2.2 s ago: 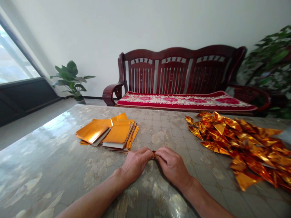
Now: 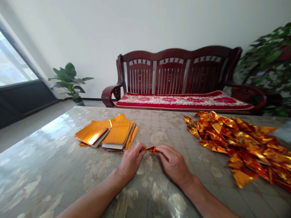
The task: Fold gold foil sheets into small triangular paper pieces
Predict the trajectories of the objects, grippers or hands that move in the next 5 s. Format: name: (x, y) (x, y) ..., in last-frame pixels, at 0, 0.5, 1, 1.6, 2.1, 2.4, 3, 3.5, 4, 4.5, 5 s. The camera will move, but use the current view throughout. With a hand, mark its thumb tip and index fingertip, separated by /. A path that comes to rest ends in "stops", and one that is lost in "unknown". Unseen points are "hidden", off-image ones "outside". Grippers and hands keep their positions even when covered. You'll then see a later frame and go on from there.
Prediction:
folded gold foil piece: (152, 150) (154, 149) (153, 152) (154, 156) (154, 157) (154, 155) (154, 154) (152, 155) (152, 156) (152, 151) (152, 151)
left hand: (144, 150)/(145, 151) (144, 150)/(146, 151) (146, 153)/(148, 151) (148, 156)/(150, 155) (150, 157)/(150, 159) (148, 153)/(151, 154) (149, 152)/(152, 154) (146, 157)/(151, 151) (147, 151)/(149, 155) (141, 152)/(146, 144) (145, 153)/(149, 150)
right hand: (161, 152)/(155, 149) (163, 150)/(160, 144) (158, 155)/(154, 153) (159, 156)/(157, 156) (157, 157)/(155, 158) (157, 156)/(154, 156) (157, 156)/(155, 154) (157, 156)/(155, 157) (155, 157)/(154, 158) (157, 154)/(154, 152) (157, 154)/(154, 153)

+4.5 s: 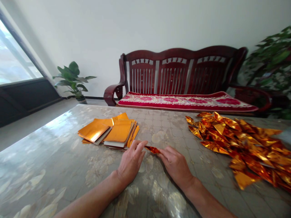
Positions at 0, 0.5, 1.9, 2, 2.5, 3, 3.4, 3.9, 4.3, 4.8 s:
folded gold foil piece: (153, 150) (154, 150) (154, 152) (154, 152) (153, 152) (154, 154) stops
left hand: (142, 151)/(147, 143) (146, 151)/(150, 149) (150, 153)/(153, 151) (149, 152)/(153, 149) (149, 152)/(152, 150) (151, 155)/(154, 155) (151, 154)/(153, 157) (151, 156)/(153, 158) (152, 158)/(151, 164) (150, 156)/(153, 159)
right hand: (159, 153)/(156, 151) (158, 153)/(155, 152) (158, 154)/(155, 153) (158, 155)/(155, 154) (158, 155)/(155, 152) (158, 154)/(155, 154) (157, 155)/(155, 156) (157, 155)/(155, 160) (158, 157)/(154, 160) (156, 155)/(153, 159)

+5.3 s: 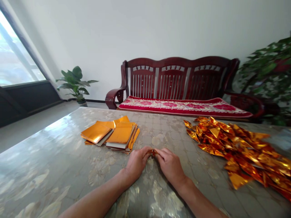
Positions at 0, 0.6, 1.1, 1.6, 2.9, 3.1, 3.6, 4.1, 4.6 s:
left hand: (150, 153)/(154, 153) (150, 153)/(153, 154) (151, 157)/(153, 160) (150, 156)/(154, 159) (146, 151)/(150, 151) (147, 152)/(150, 153) (146, 153)/(150, 153) (147, 151)/(149, 145) (155, 152)/(151, 150)
right hand: (157, 153)/(153, 152) (156, 154)/(155, 157) (158, 155)/(157, 160) (159, 155)/(156, 159) (161, 154)/(157, 152) (162, 153)/(158, 151) (164, 154)/(159, 150) (163, 152)/(158, 149) (159, 155)/(156, 153)

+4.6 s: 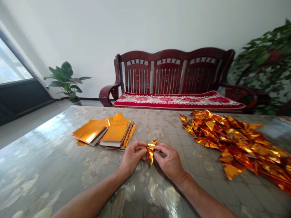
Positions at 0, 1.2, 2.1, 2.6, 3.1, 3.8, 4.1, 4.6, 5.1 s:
folded gold foil piece: (151, 151) (151, 151) (146, 153) (150, 144) (149, 148) stops
left hand: (151, 149)/(147, 147) (150, 149)/(146, 148) (148, 148)/(147, 147) (140, 145)/(141, 139) (144, 149)/(148, 149) (147, 151)/(150, 152) stops
right hand: (155, 151)/(152, 149) (155, 149)/(153, 149) (161, 152)/(154, 149) (159, 148)/(155, 148) (154, 150)/(151, 150) (152, 151)/(148, 151) (152, 151)/(149, 151) (154, 150)/(149, 151) (156, 150)/(152, 149)

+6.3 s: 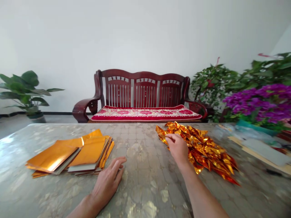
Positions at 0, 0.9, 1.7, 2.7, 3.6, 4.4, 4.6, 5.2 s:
gold foil sheet with white back: (89, 153) (89, 153) (89, 153) (91, 149) (92, 145) (130, 155) (137, 162) (137, 159)
left hand: (121, 168)/(127, 162) (124, 171)/(128, 173) (93, 155)/(95, 150) (91, 154)/(91, 156) (93, 154)/(92, 160) (122, 163)/(124, 164) (130, 169)/(133, 170) (138, 191)/(140, 169)

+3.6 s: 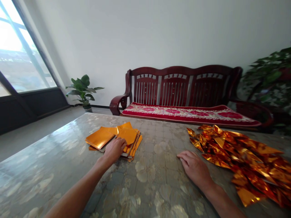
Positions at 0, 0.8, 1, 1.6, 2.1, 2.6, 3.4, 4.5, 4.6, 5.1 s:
gold foil sheet with white back: (127, 136) (163, 152) (168, 160) (167, 158) (170, 159) (170, 148) (167, 156) (166, 153) (166, 152) (164, 151)
left hand: (125, 143)/(125, 148) (152, 158)/(153, 159) (159, 165)/(161, 167) (166, 190)/(168, 169) (154, 162)/(157, 151) (160, 158)/(160, 161) (160, 165)/(160, 167) (157, 161)/(155, 164) (157, 161)/(155, 164) (155, 160)/(153, 164)
right hand: (183, 158)/(177, 157) (182, 163)/(177, 145) (180, 163)/(172, 158) (182, 156)/(178, 149) (184, 155)/(180, 154) (183, 152)/(182, 151) (175, 170)/(170, 169) (177, 163)/(174, 165) (176, 164)/(174, 167) (173, 159)/(176, 165)

